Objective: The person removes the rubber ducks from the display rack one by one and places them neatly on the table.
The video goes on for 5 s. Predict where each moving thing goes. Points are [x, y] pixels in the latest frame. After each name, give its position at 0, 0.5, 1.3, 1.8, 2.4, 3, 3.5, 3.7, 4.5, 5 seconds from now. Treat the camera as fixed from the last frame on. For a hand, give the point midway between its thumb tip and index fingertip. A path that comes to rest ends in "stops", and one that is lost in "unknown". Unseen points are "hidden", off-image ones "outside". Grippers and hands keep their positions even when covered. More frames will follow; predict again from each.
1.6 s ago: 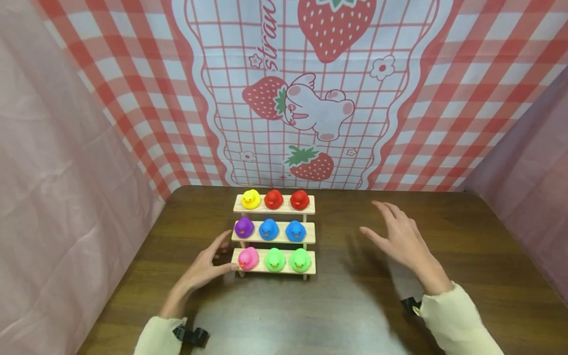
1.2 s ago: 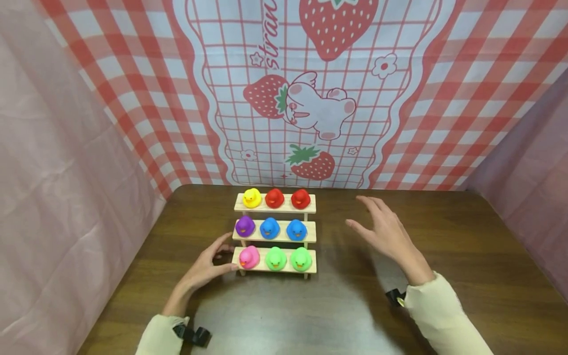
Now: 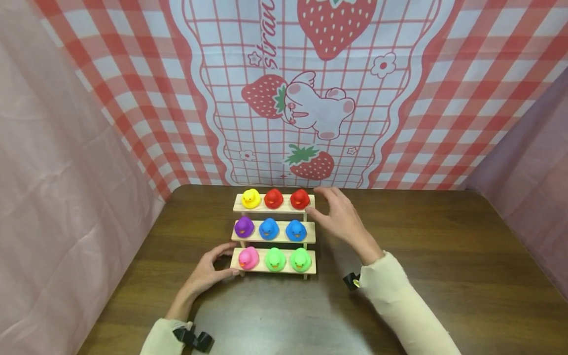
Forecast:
red rubber duck: [300, 199] [300, 199] [299, 199] [299, 199] [313, 200] [330, 203] [345, 212] [351, 214] [370, 222] [370, 227]
right hand: [318, 199] [308, 199] [305, 199] [305, 198] [319, 200] [335, 203] [352, 212] [358, 215] [377, 222] [377, 225]

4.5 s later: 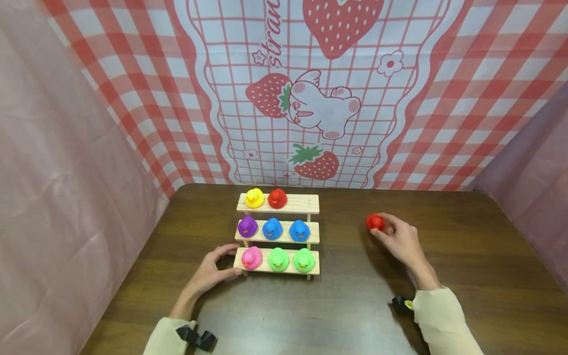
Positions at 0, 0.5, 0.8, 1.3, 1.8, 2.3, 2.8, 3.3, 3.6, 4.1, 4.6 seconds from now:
right hand: [382, 223] [382, 226] [383, 228] [383, 228] [384, 227] [384, 220] [357, 203] [330, 195] [316, 194] [300, 194] [290, 196]

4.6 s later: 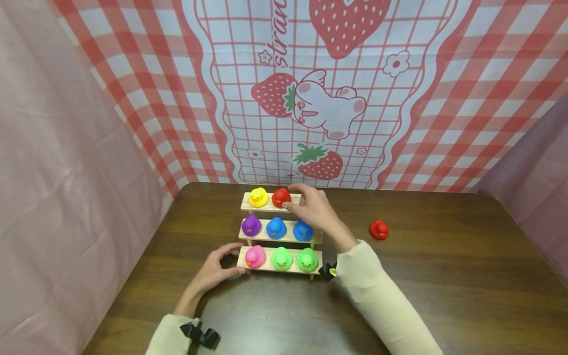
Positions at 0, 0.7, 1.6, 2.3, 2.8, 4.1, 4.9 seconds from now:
red rubber duck: [281, 198] [282, 198] [282, 198] [288, 198] [298, 197] [330, 198] [347, 205]
right hand: [294, 195] [287, 195] [287, 196] [292, 196] [303, 195] [337, 197] [356, 204]

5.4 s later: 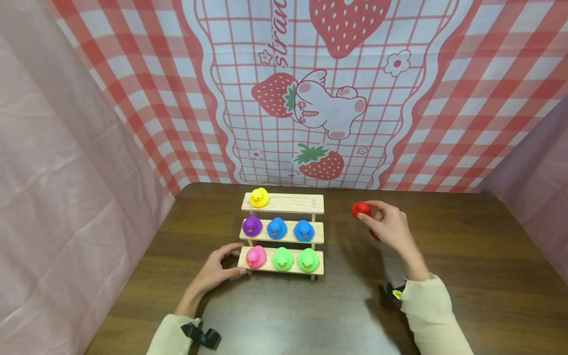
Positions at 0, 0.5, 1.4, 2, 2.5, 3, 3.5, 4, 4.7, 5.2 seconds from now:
red rubber duck: [361, 210] [374, 214] [396, 218] [402, 223] [403, 229] stops
right hand: [369, 209] [382, 212] [405, 215] [409, 221] [411, 228] [410, 231] [410, 230] [414, 222] [378, 206] [349, 201]

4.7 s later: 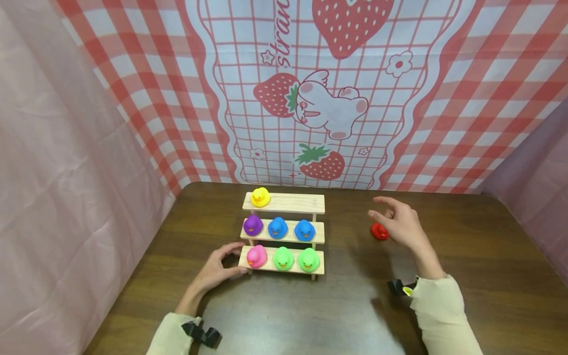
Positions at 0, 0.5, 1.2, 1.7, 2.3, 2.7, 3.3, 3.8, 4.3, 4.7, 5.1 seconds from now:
yellow rubber duck: [261, 197] [261, 197] [261, 197] [261, 197] [261, 197] [259, 197] [260, 196] [260, 196] [261, 194] [274, 192] [288, 192]
right hand: [379, 206] [350, 201] [314, 195] [296, 192] [276, 190] [267, 192] [265, 195] [264, 195] [266, 194] [279, 194] [291, 193]

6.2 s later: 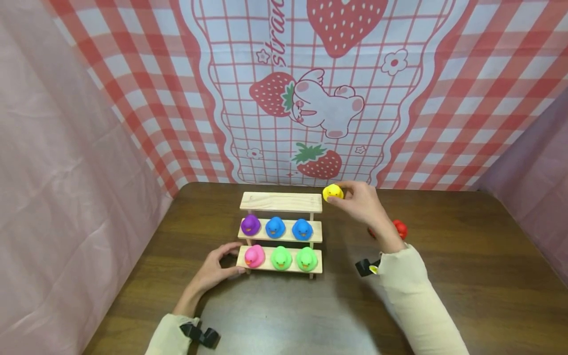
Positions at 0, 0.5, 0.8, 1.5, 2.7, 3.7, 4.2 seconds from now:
yellow rubber duck: [333, 193] [348, 200] [362, 205] [384, 210] [416, 222] [416, 230] [416, 230]
right hand: [338, 192] [356, 199] [369, 204] [391, 209] [424, 219] [427, 228] [428, 225]

